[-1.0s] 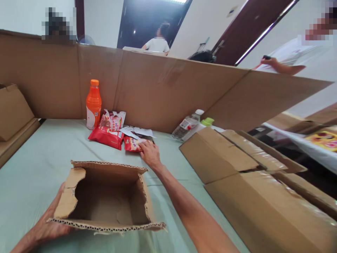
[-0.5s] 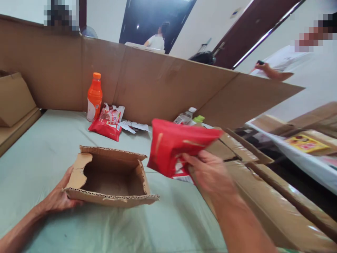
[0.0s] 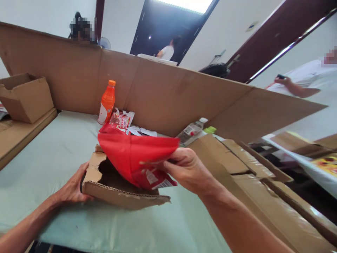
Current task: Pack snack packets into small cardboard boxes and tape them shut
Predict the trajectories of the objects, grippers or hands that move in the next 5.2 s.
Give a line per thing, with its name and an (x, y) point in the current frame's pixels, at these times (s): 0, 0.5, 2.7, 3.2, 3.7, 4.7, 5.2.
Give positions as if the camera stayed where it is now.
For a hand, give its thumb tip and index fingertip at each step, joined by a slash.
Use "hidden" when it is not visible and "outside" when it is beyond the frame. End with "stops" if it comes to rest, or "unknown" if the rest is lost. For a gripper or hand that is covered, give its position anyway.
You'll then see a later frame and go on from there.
small cardboard box with clear tape: (125, 179) (129, 180) hidden (132, 180) (129, 184) (131, 178) (131, 181)
red snack packet with picture: (137, 159) (128, 177) (130, 186) stops
white packet with maroon diamonds: (134, 131) (134, 131) (137, 129) (146, 157) (234, 149) (118, 173) (118, 173)
right hand: (150, 162)/(151, 168) (146, 175)/(143, 184) (136, 135)/(139, 132) (153, 157)/(149, 157) (210, 153)/(209, 146) (138, 125)/(134, 125) (119, 122)/(121, 118)

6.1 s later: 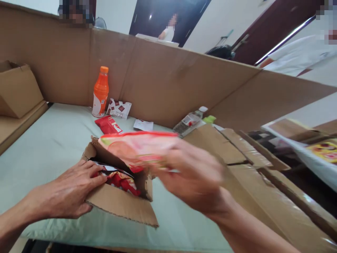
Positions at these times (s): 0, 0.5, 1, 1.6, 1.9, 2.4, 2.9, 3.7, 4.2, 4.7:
small cardboard box with clear tape: (120, 184) (111, 178) (120, 180) (118, 173) (113, 168) (180, 176) (198, 142) (184, 145) stops
small plain cardboard box: (19, 89) (19, 89) (19, 89) (19, 89) (19, 89) (19, 89) (19, 89) (19, 89) (47, 124) (98, 168)
white packet with maroon diamonds: (108, 169) (97, 169) (97, 169) hidden hidden hidden hidden hidden hidden hidden
pink snack packet: (140, 149) (119, 166) (119, 166) hidden hidden hidden hidden hidden hidden hidden
left hand: (83, 200)/(107, 184) (77, 183)/(96, 173) (87, 173)/(91, 158) (86, 163)/(91, 152) (78, 173)/(84, 156) (141, 162)/(144, 150) (174, 170)/(175, 163) (23, 97)/(17, 87) (28, 119)/(27, 122) (63, 181)/(70, 174)
right hand: (150, 156)/(148, 167) (134, 164)/(130, 168) (155, 176)/(145, 175) (136, 204)/(133, 171) (127, 194)/(127, 169) (183, 194)/(185, 175) (192, 146)/(197, 144) (111, 165)/(108, 157) (112, 160)/(110, 154) (125, 140)/(125, 139)

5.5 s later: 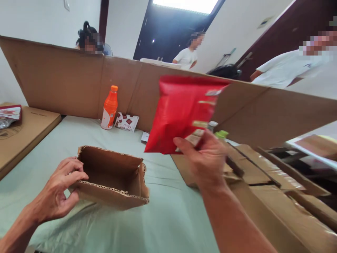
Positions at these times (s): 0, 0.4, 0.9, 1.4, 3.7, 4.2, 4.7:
small plain cardboard box: (112, 178) (106, 188) (110, 185) (122, 167) (110, 184) (114, 183) (118, 183)
red snack packet: (114, 154) (109, 169) (110, 183) (111, 198) stops
white packet with maroon diamonds: (145, 137) (145, 137) (145, 137) (149, 136) (115, 160) (102, 179) (108, 181)
left hand: (75, 185)/(88, 180) (74, 186)/(83, 177) (86, 199)/(94, 195) (83, 195)/(105, 187) (103, 211)/(118, 183) unknown

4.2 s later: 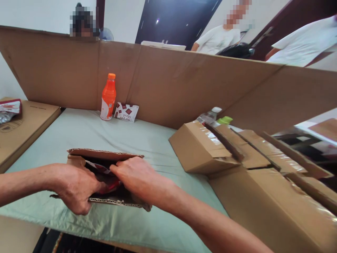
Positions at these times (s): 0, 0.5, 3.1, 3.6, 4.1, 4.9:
white packet with maroon diamonds: (126, 112) (126, 112) (100, 164) (100, 170) (93, 167) hidden
right hand: (120, 173)/(117, 178) (115, 171)/(111, 172) (118, 160)/(109, 169) (113, 169)/(104, 159) (130, 153)/(123, 153) (118, 190)/(113, 163)

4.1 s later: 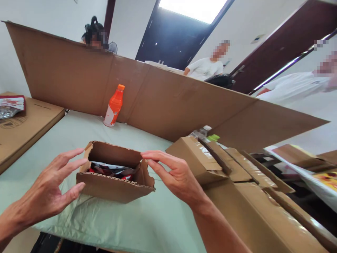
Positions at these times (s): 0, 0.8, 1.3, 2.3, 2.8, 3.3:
small plain cardboard box: (117, 174) (113, 177) (109, 168) (240, 204) (243, 216) (243, 216)
left hand: (81, 179)/(89, 161) (89, 167)/(95, 160) (91, 169)/(92, 147) (185, 227)/(192, 212) (116, 217)/(131, 203) (112, 214)/(123, 207)
right hand: (148, 160)/(139, 159) (131, 196)/(125, 168) (131, 192)/(128, 168) (252, 230)/(279, 225) (198, 208)/(195, 200) (129, 164)/(130, 155)

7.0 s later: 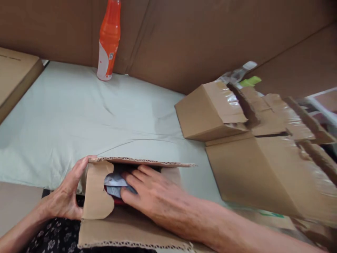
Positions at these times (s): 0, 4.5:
right hand: (135, 194)/(129, 196) (245, 105)/(248, 104)

